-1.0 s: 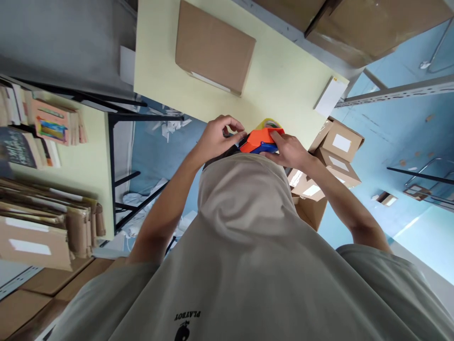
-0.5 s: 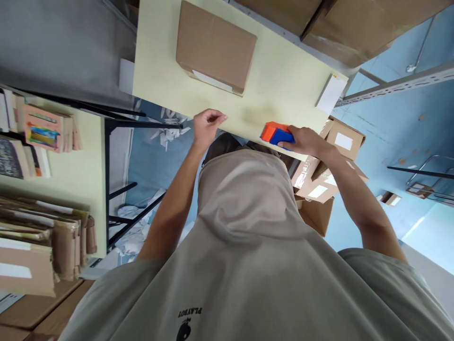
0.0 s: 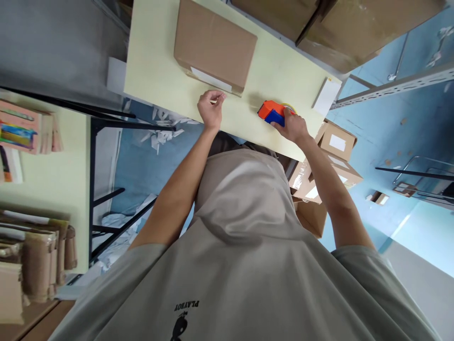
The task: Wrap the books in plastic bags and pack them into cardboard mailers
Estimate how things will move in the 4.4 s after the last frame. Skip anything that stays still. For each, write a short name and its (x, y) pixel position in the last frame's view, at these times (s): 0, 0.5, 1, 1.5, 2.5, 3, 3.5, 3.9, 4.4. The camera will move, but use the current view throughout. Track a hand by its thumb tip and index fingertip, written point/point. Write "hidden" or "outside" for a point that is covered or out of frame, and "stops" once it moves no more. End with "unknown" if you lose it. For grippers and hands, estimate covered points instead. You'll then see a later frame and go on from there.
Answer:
small brown cardboard box: (215, 47) (215, 47) (212, 38) (212, 56) (224, 60) (220, 76) (215, 76) (215, 74) (215, 57)
orange and blue tape dispenser: (274, 113) (271, 106) (272, 109) (251, 124) (272, 92) (247, 108) (252, 124) (262, 106) (242, 113)
left hand: (227, 88)/(222, 94) (224, 76)/(220, 80) (246, 63)/(243, 76) (223, 85)/(217, 95) (228, 91)/(216, 92) (225, 80)/(197, 57) (239, 92)/(227, 57) (238, 96)/(226, 53) (237, 106)/(239, 79)
right hand: (268, 120)/(282, 111) (263, 114)/(277, 106) (265, 115)/(276, 110) (247, 131)/(251, 124) (264, 94)/(269, 94) (245, 115)/(244, 109) (252, 129)/(250, 125) (259, 110)/(260, 108) (242, 121)/(234, 118)

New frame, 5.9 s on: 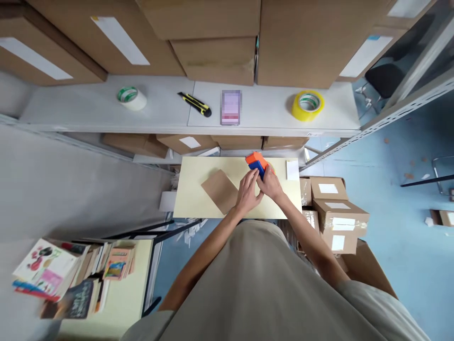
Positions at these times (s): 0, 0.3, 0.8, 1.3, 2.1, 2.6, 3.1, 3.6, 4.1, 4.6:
small brown cardboard box: (221, 190) (221, 190) (222, 192) (234, 191) (248, 197) (248, 198) (248, 196) (251, 186) (254, 181) (254, 181)
orange and blue tape dispenser: (258, 165) (273, 103) (277, 117) stops
left hand: (261, 190)/(260, 168) (275, 145)/(272, 111) (236, 174)/(230, 162) (226, 176)/(219, 175) (233, 195)/(229, 202) (238, 195)/(234, 200) (236, 198)/(235, 196) (236, 200)/(238, 191) (229, 194)/(231, 189) (252, 191)/(253, 191)
right hand: (257, 174)/(260, 169) (269, 120)/(271, 115) (263, 142)/(265, 136) (258, 193)/(249, 195) (270, 188)/(266, 199) (261, 193)/(262, 198) (261, 202)/(265, 203) (270, 201)/(266, 196) (288, 175)/(286, 171) (283, 162)/(284, 161)

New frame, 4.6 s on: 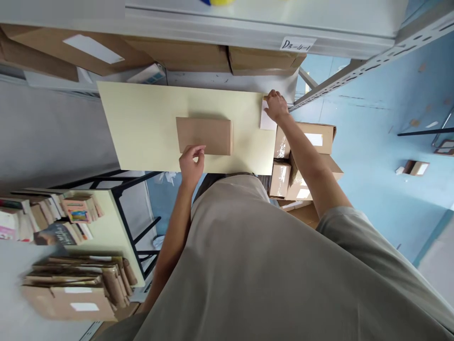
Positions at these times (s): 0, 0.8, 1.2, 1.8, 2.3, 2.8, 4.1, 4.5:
white adhesive label: (268, 116) (272, 134) (271, 160) (242, 146) (233, 149) (237, 151) (186, 166) (137, 166)
left hand: (202, 149)/(206, 148) (255, 141)/(262, 125) (256, 141)/(262, 126) (222, 146)/(222, 147) (211, 151)/(211, 153) (215, 151)/(214, 152) (192, 164)/(191, 166) (136, 166)/(135, 169)
right hand: (258, 101)/(262, 101) (272, 145)/(268, 148) (270, 166)/(269, 165) (251, 129)/(260, 129) (240, 131)/(249, 128) (243, 134)/(251, 131) (177, 167)/(193, 167) (131, 170)/(152, 167)

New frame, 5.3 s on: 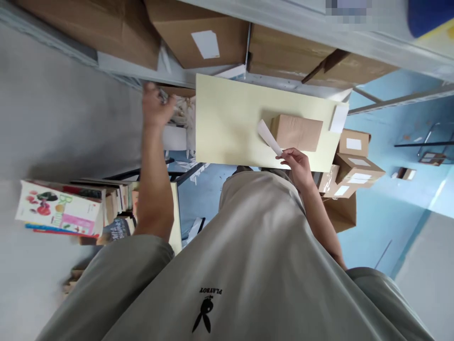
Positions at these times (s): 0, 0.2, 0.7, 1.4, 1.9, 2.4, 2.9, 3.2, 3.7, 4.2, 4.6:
white adhesive label: (270, 138) (282, 140) (304, 140) (305, 146) (300, 133) (293, 132) stops
left hand: (199, 96)/(183, 95) (267, 141)/(261, 135) (297, 135)/(288, 139) (292, 140)/(283, 146) (291, 126)/(282, 131) (283, 126)/(280, 130) (280, 126)/(279, 130) stops
right hand: (280, 152)/(282, 156) (289, 148)/(289, 153) (318, 142)/(309, 144) (320, 150)/(315, 154) (313, 131)/(309, 138) (302, 132)/(303, 137) (302, 134)/(302, 137) (303, 135)/(301, 136) (301, 144)/(294, 140) (293, 141)/(288, 135) (294, 143)/(289, 139)

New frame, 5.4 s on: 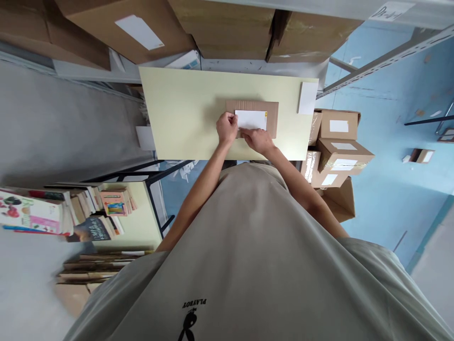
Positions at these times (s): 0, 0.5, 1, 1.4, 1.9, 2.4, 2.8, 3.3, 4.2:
small brown cardboard box: (252, 119) (252, 119) (252, 119) (252, 119) (252, 119) (251, 117) (264, 135) (263, 133) (334, 167)
white adhesive label: (250, 119) (250, 117) (251, 117) (249, 120) (249, 120) (248, 118) hidden hidden (332, 168)
left hand: (235, 115)/(235, 119) (235, 115)/(235, 119) (235, 122)/(232, 114) (233, 124)/(231, 116) (235, 122)/(231, 117) (230, 143)/(225, 134) (235, 136)/(230, 136) (239, 138)/(237, 136) (317, 154)/(325, 149)
right hand: (247, 133)/(243, 125) (246, 127)/(239, 116) (244, 125)/(236, 112) (262, 125)/(265, 105) (258, 134)/(254, 117) (272, 137)/(270, 133) (286, 127)/(281, 137) (283, 131)/(283, 131) (337, 178)/(332, 186)

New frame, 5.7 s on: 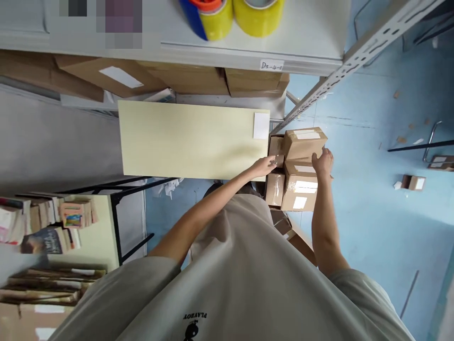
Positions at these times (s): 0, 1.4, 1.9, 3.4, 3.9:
right hand: (314, 155)/(320, 148) outside/(15, 238) (55, 217)/(65, 212) outside/(7, 202) outside/(10, 202)

